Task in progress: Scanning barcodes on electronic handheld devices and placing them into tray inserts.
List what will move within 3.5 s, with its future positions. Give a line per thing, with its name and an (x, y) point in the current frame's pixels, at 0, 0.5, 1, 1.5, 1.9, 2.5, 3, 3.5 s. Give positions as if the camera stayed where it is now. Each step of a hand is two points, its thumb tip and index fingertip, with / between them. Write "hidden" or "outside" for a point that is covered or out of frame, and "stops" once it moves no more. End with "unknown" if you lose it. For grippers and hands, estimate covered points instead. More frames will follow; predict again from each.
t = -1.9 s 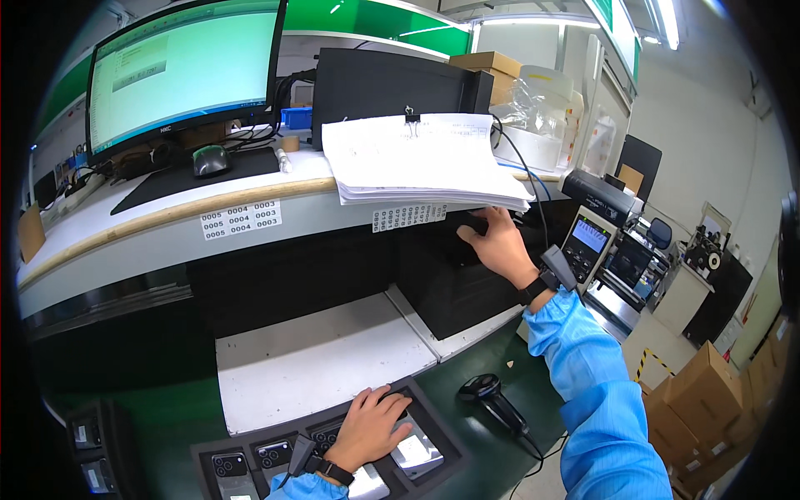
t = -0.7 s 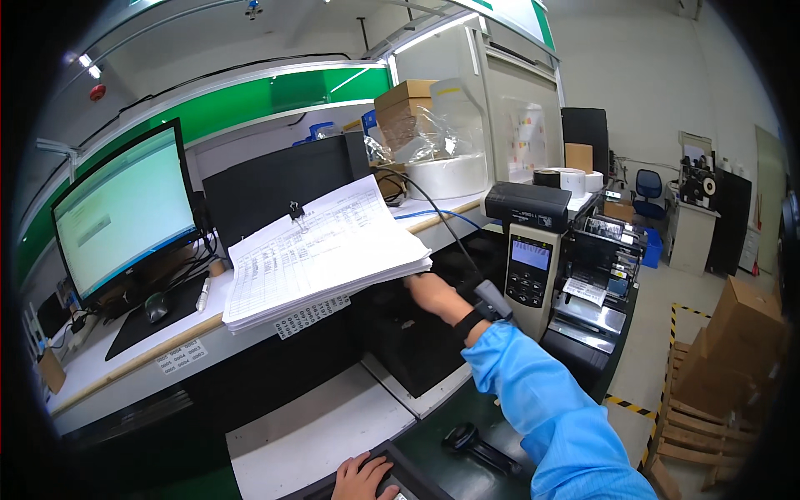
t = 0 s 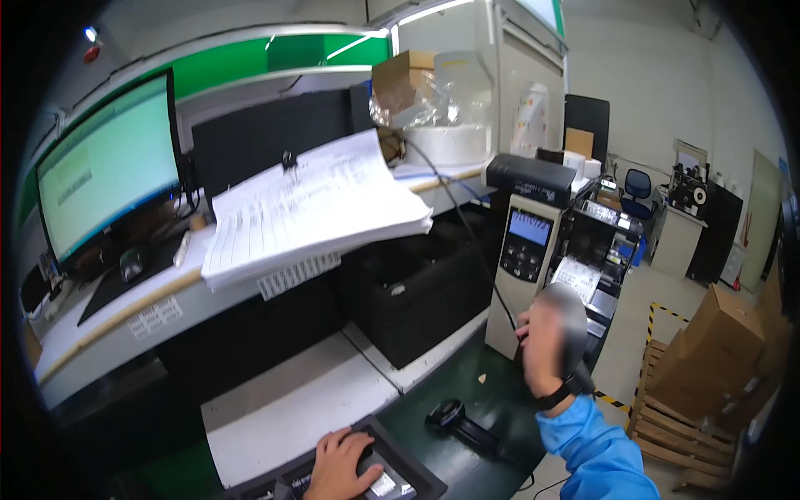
black handheld barcode scanner: (460, 425) (460, 425) (460, 425) (458, 412) (463, 415) outside (452, 407) (442, 407)
grey smartphone with sticker: (385, 477) (366, 483) (363, 484) (394, 478) (364, 481) stops
white printed barcode label: (576, 276) (588, 269) (389, 447) (375, 442) (364, 439) stops
left hand: (380, 467)/(371, 440) (353, 452)/(353, 432) (352, 448)/(355, 429) (400, 455)/(386, 434) (352, 464)/(344, 439) (333, 484)/(326, 465) (355, 484)/(344, 459) (341, 483)/(333, 462)
right hand: (532, 306)/(534, 301) (570, 275)/(562, 285) (398, 462)/(418, 470) (464, 410)/(467, 400) (473, 425)/(475, 396) outside/(372, 480) (467, 409)/(452, 376) (452, 417)/(444, 386)

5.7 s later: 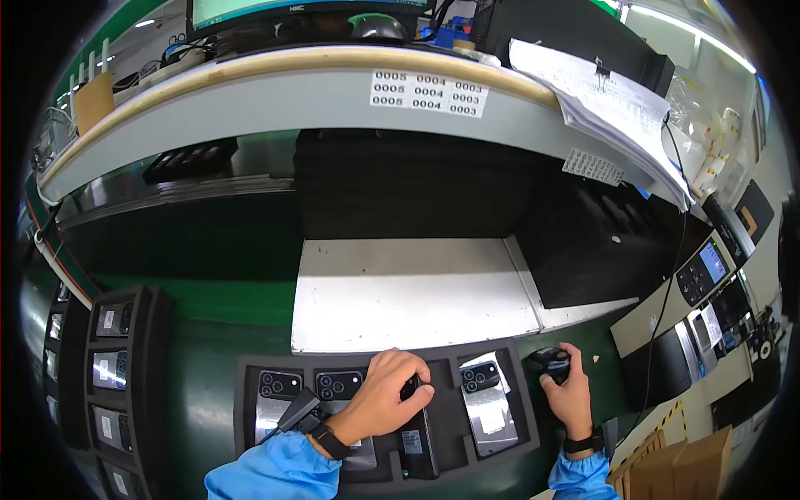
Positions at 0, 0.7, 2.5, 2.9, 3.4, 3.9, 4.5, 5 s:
black handheld barcode scanner: (550, 366) (549, 363) (558, 369) (405, 446) (489, 402) (564, 357) stops
left hand: (426, 391)/(421, 382) (428, 388)/(424, 380) (414, 384)/(411, 357) (359, 377)/(358, 365) (376, 387)/(378, 370) (378, 380)/(371, 368) (361, 363)/(353, 361) (360, 365)/(354, 362)
right hand: (546, 377)/(563, 346) (586, 365)/(614, 340) (559, 391)/(569, 376) (410, 471)/(398, 462) (491, 426)/(483, 424) (559, 368)/(562, 367) stops

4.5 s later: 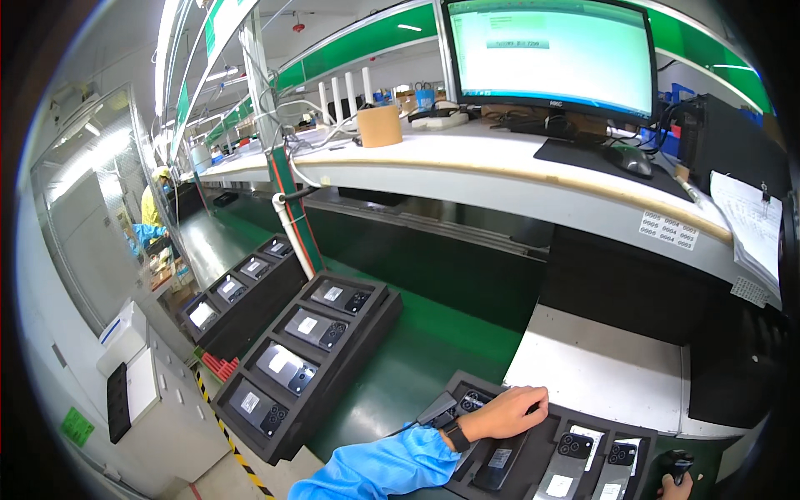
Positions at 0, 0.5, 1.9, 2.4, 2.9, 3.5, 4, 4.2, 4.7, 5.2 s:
black handheld barcode scanner: (678, 467) (678, 467) (682, 469) (677, 471) (672, 473) (672, 473) (672, 473) (674, 473) (517, 462) (500, 467)
grey smartphone with sticker: (504, 452) (505, 454) (506, 453) (503, 454) (500, 459) (514, 449) (526, 453) (514, 450) stops
grey smartphone with sticker: (462, 410) (462, 410) (462, 410) (462, 410) (462, 410) (462, 410) (462, 410) (462, 410) (456, 430) (454, 434)
left hand: (546, 411)/(539, 408) (544, 412)/(540, 409) (542, 413)/(538, 407) (545, 410)/(538, 404) (547, 410)/(540, 405) (537, 413)/(535, 407) (533, 422)/(539, 412) (508, 409)/(519, 389) (484, 395)/(486, 369) (486, 407)/(490, 378)
right hand: (666, 475)/(667, 478) (668, 475)/(669, 477) (681, 469)/(704, 455) unknown

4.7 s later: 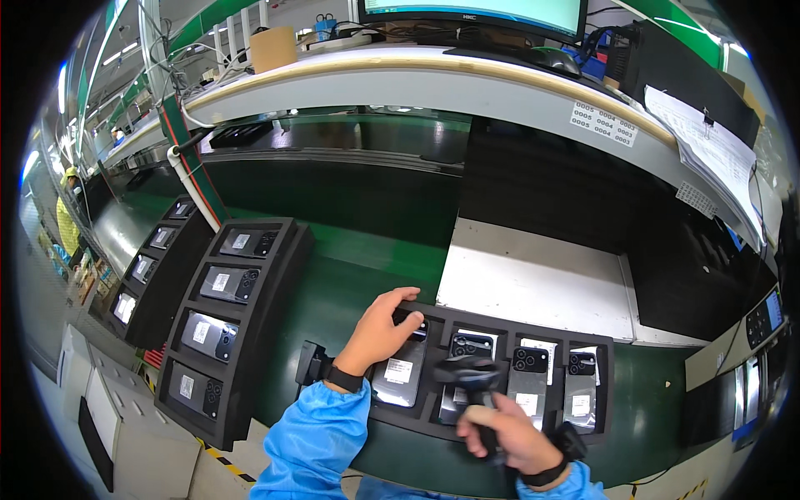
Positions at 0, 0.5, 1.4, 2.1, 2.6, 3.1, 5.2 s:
black handheld barcode scanner: (475, 387) (458, 396) (643, 376) (643, 376) (644, 377) (644, 376) (641, 389)
left hand: (420, 319)/(416, 292) (426, 332)/(422, 301) (413, 332)/(416, 305) (416, 335)/(419, 306) (417, 336)/(419, 306) (418, 337)/(421, 306) (411, 334)/(417, 302)
right hand: (468, 411)/(464, 418) (453, 429)/(448, 419) (634, 383)/(633, 384) (636, 382)/(634, 386) (636, 382)/(634, 388) (637, 383)/(635, 384) (687, 384)/(690, 373)

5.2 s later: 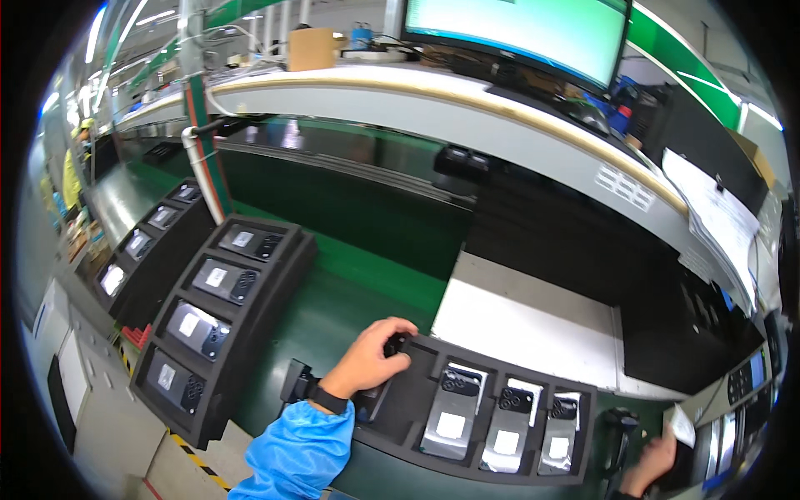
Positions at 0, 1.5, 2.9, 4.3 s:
black foam four-slot tray: (481, 416) (481, 416) (440, 387) (501, 353)
grey smartphone with sticker: (376, 385) (387, 391) (605, 334) (605, 334)
white printed barcode label: (682, 426) (594, 344) stops
left hand: (402, 361)/(413, 330) (414, 367)/(412, 326) (342, 492)/(352, 479) (455, 412)/(458, 389)
right hand: (664, 435)/(667, 424) (515, 413)/(516, 420) (488, 402)/(505, 368) (572, 434)/(571, 430)

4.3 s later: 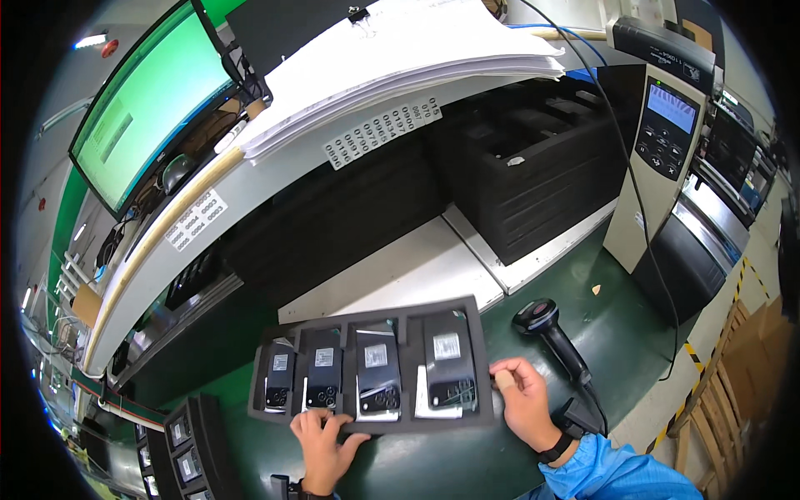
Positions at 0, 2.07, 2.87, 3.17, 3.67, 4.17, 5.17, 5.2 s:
black foam four-slot tray: (352, 369) (367, 303) stops
stack of black foam trays with phones: (194, 450) (218, 486) (221, 475) (219, 470) (213, 474) (259, 498) (357, 447) (360, 445)
left hand: (367, 437)/(347, 422) outside outside outside outside outside outside/(258, 477) outside/(258, 472)
right hand: (496, 372)/(491, 369) (471, 378)/(468, 374) (466, 388)/(462, 385) (465, 388)/(461, 385) (465, 389)/(462, 386) (449, 410)/(445, 407) (498, 459)/(489, 429) (505, 454)/(495, 425)

